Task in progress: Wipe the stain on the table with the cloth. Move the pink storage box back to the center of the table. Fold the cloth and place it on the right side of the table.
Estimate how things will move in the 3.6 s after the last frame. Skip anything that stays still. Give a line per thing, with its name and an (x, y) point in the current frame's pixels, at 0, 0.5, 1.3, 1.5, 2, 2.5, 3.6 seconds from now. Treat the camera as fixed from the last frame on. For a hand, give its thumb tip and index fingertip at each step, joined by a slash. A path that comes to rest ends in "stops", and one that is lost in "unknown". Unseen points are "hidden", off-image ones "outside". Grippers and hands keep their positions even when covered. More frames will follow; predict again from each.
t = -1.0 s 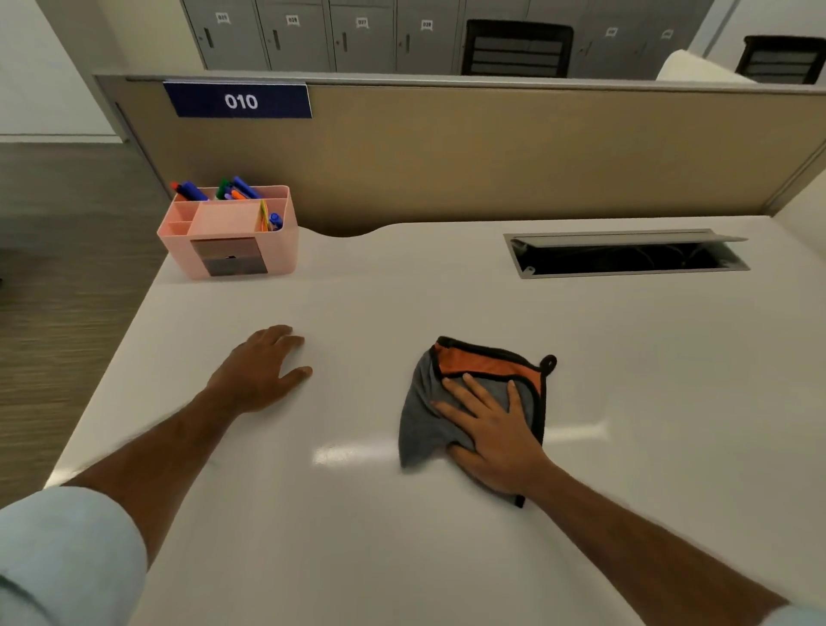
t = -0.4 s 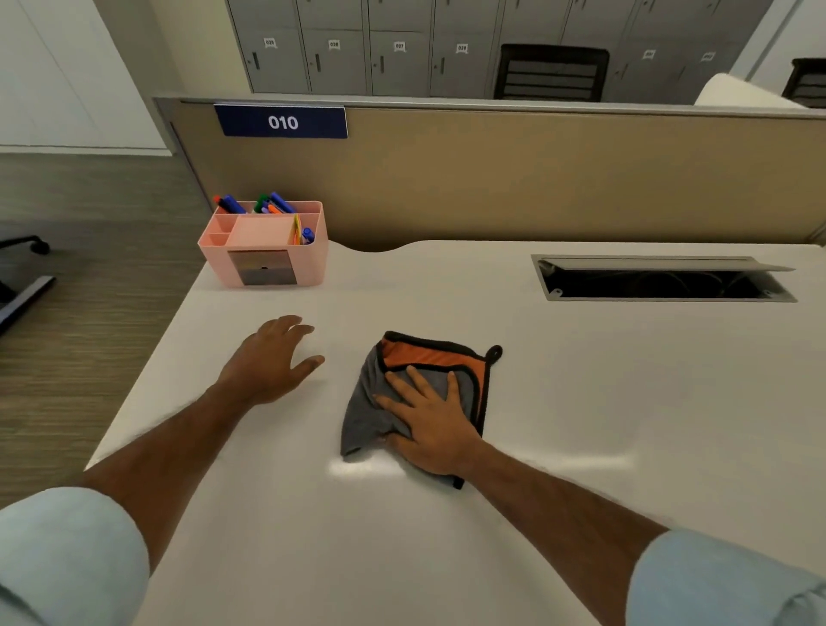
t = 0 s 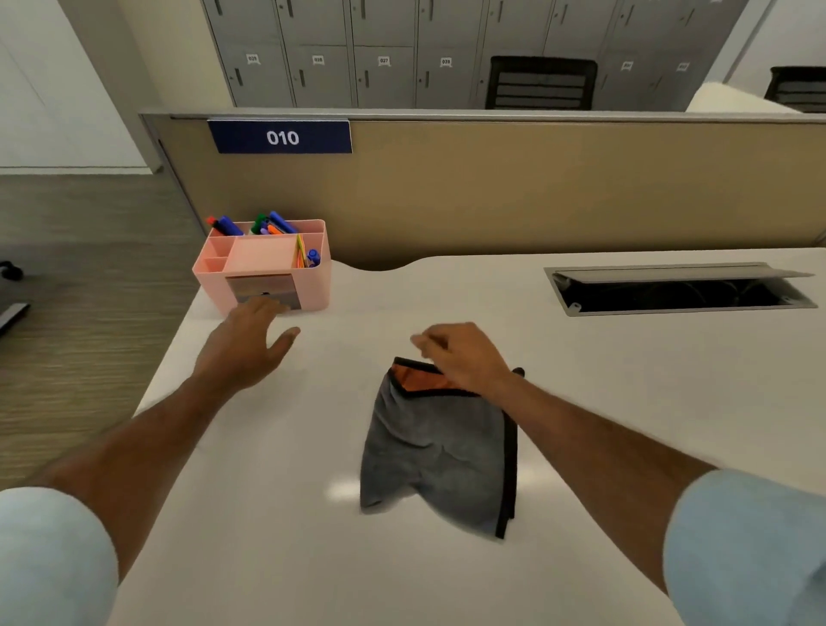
gray and orange cloth: (440, 443) (440, 443) (440, 443) (440, 443) (440, 443) (437, 438) (650, 384)
pink storage box with pens: (265, 268) (265, 268) (285, 267) (324, 261) (418, 280) stops
left hand: (297, 331)/(285, 308) (206, 261)/(184, 278) (226, 274)/(225, 269) (266, 264)/(270, 264) (366, 280)/(361, 276) (419, 379)/(390, 364) (591, 336)/(580, 333)
right hand: (412, 333)/(418, 351) (365, 281)/(371, 290) (320, 261)/(333, 260) (367, 258)/(372, 258) (467, 276)/(467, 280) (469, 391)/(488, 359) (685, 328)/(683, 320)

